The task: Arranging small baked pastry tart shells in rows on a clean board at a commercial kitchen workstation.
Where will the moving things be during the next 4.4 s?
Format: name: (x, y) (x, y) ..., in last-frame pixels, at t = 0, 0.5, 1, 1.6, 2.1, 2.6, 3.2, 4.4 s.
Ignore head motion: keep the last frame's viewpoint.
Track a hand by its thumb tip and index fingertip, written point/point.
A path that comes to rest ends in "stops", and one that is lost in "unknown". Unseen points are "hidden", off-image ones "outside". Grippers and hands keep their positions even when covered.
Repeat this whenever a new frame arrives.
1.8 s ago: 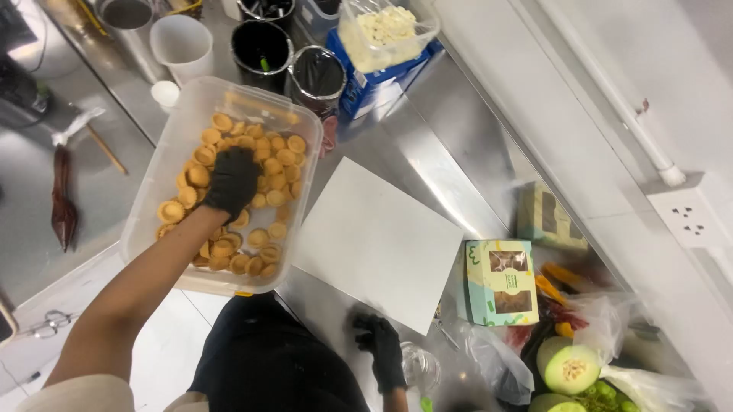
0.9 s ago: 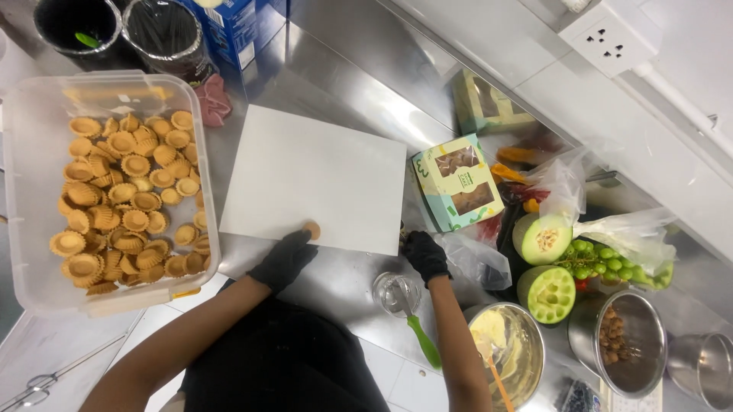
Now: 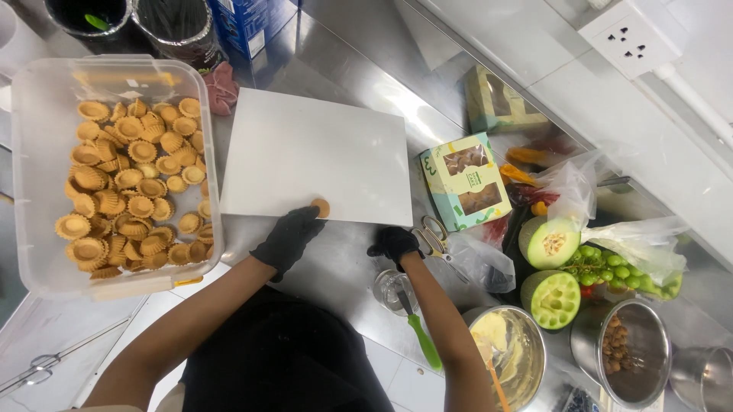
white rectangular board: (317, 157) (320, 163) (324, 163) (322, 163) (334, 160) (320, 186) (326, 196) (326, 196)
green-handled spatula: (416, 325) (416, 325) (416, 325) (416, 325) (416, 325) (416, 325) (432, 312) (406, 351)
pink cloth: (221, 89) (221, 89) (221, 89) (244, 82) (246, 99) stops
small tart shell: (321, 208) (328, 220) (317, 228) (292, 240) (269, 182) (270, 225) (410, 277) (414, 293)
left hand: (318, 222)/(322, 215) (322, 231)/(329, 226) (307, 248)/(311, 239) (286, 248)/(279, 234) (270, 189)/(262, 185) (269, 234)/(259, 227) (397, 279)/(407, 276) (412, 298)/(411, 300)
right hand: (369, 253)/(384, 246) (417, 241)/(407, 244) (254, 118)/(257, 106) (250, 103)/(240, 97) (404, 204)/(430, 187) (411, 237)/(420, 222) (439, 326)/(431, 313) (412, 376)/(404, 369)

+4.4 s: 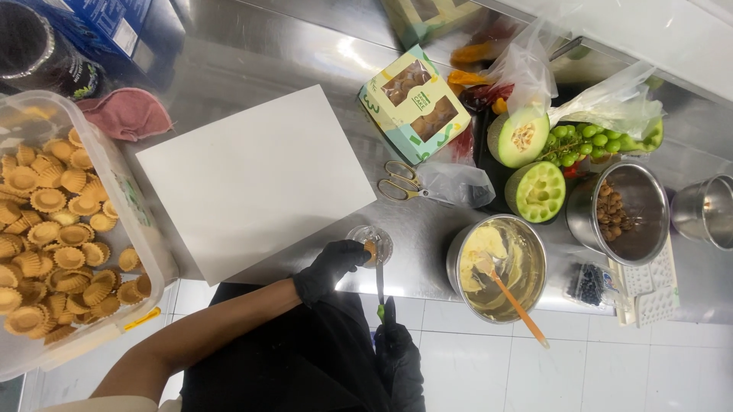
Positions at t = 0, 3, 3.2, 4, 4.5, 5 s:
green-handled spatula: (381, 304) hidden (417, 294) (386, 306) (397, 301) (389, 298)
small tart shell: (370, 248) (145, 149) stops
small tart shell: hidden (52, 158) (247, 211) (368, 245) (374, 241) (365, 246)
left hand: (365, 255)/(367, 257) (57, 168)/(51, 155) (250, 228)/(258, 212) (359, 249)/(365, 245) (361, 250)/(368, 247) (362, 239)/(360, 248)

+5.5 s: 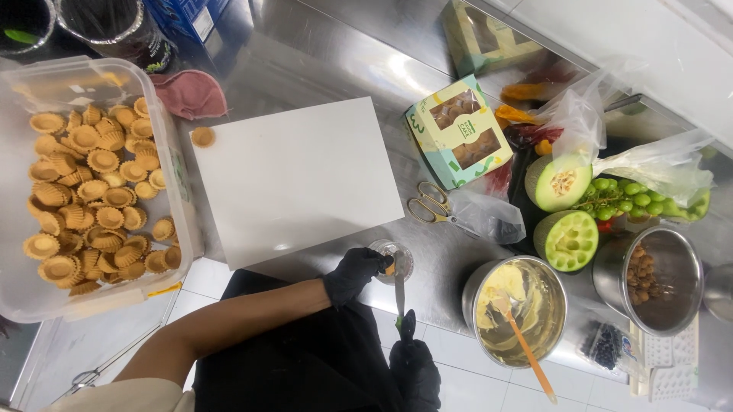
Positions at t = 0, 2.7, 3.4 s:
green-handled spatula: (401, 317) (428, 320) (406, 327)
small tart shell: (389, 267) (198, 146) (198, 146)
small tart shell: hidden (305, 214) (385, 264)
left hand: (388, 260)/(385, 267) (285, 227)/(294, 223) (375, 270)/(380, 268)
right hand: (402, 348)/(409, 317) (456, 346)/(447, 332) (409, 359)/(412, 345)

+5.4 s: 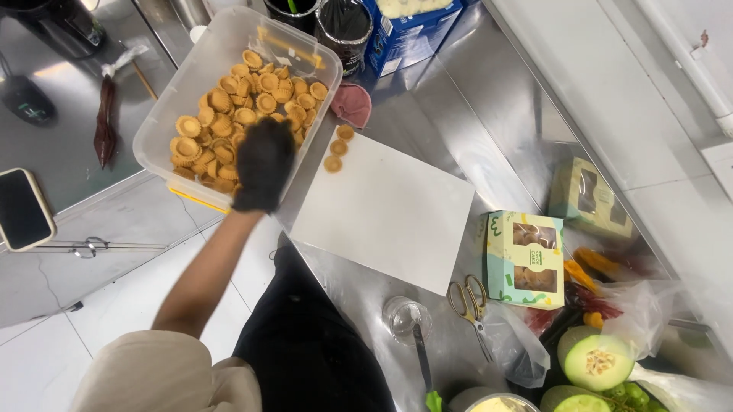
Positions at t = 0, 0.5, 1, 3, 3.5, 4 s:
small tart shell: hidden hidden (439, 319) (329, 178) stops
left hand: (290, 133)/(284, 134) (284, 142)/(272, 139) (430, 321)/(436, 322) (330, 186)/(328, 171) (236, 152)/(236, 151) (412, 286)/(418, 278)

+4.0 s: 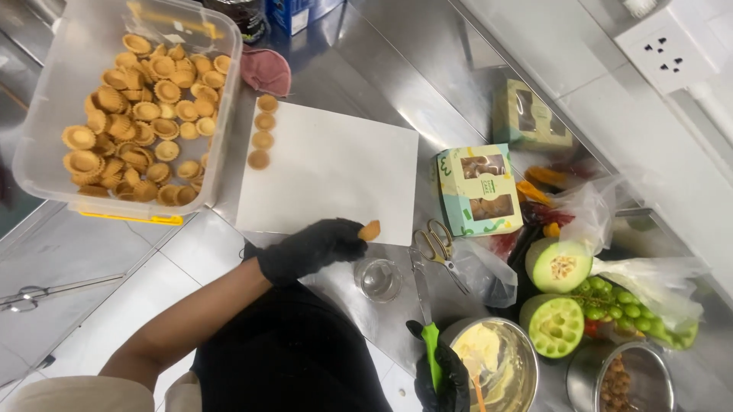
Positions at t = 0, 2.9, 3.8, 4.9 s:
small tart shell: (370, 231) hidden (247, 177) (247, 177)
small tart shell: hidden (276, 157) (359, 225) (238, 198)
left hand: (356, 249)/(362, 240) (254, 178)/(260, 165) (340, 230)/(351, 228) (205, 170)/(202, 163)

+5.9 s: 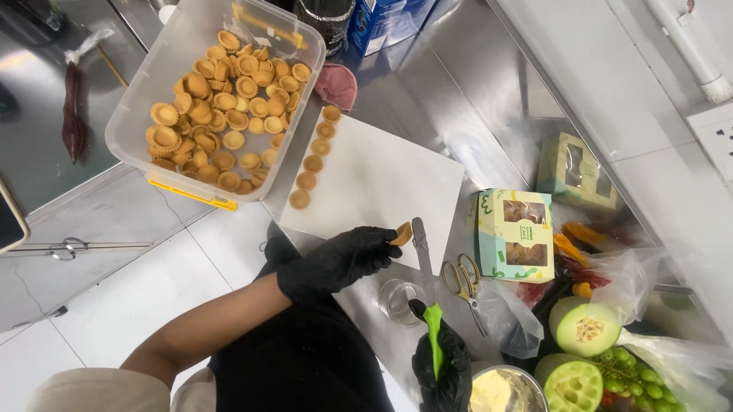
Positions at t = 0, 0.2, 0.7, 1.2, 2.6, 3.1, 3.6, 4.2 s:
green-handled spatula: (432, 308) (434, 305) (419, 299) (407, 303) (422, 304) (426, 304) (430, 304) (425, 339)
small tart shell: (402, 235) (399, 235) (386, 231) (382, 234) (288, 216) stops
left hand: (373, 237)/(391, 236) (382, 241)/(396, 244) (384, 244)/(394, 235) (379, 249)/(390, 241) (291, 231)/(287, 229) (294, 212)/(285, 213) (229, 151)/(229, 148) (357, 255)/(373, 250)
right hand: (448, 364)/(424, 332) (444, 332)/(419, 305) (437, 332)/(415, 310) (422, 330)/(411, 314) (438, 357)/(425, 340) unknown

